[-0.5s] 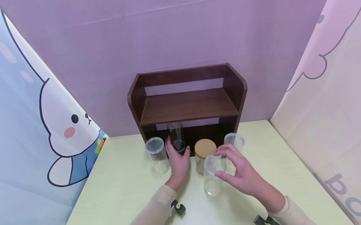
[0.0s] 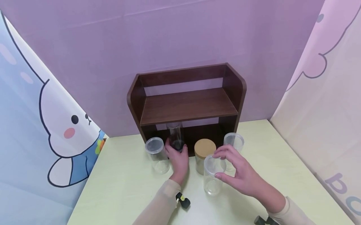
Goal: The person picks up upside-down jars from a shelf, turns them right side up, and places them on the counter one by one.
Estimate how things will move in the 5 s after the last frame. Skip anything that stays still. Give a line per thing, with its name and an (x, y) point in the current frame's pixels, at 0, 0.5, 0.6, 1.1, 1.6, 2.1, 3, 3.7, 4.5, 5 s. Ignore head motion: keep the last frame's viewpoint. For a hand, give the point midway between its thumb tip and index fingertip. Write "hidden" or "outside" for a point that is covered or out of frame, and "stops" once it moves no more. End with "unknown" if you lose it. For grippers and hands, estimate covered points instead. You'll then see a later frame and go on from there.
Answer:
tall clear plastic jar: (175, 136) (175, 135) (175, 135) (178, 135) (180, 137) (182, 140) (180, 155) (181, 158) (185, 158) (188, 156)
left hand: (176, 142) (175, 141) (175, 140) (178, 140) (181, 143) (182, 146) (180, 160) (179, 163) stops
right hand: (214, 167) (216, 167) (215, 167) (215, 167) (215, 167) (214, 166) (212, 160) (195, 149) (187, 153) (191, 148)

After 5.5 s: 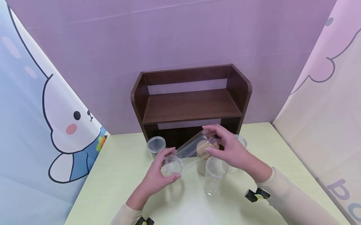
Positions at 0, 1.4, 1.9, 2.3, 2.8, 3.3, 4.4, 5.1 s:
tall clear plastic jar: (191, 154) (190, 147) (187, 147) (184, 147) (169, 146) (173, 149) (180, 156) (181, 156)
left hand: (177, 163) (168, 152) (163, 148) (161, 146) (153, 140) (169, 139) (183, 145) (184, 146)
right hand: (203, 140) (210, 141) (206, 143) (206, 144) (214, 143) (214, 146) (216, 148) (215, 149)

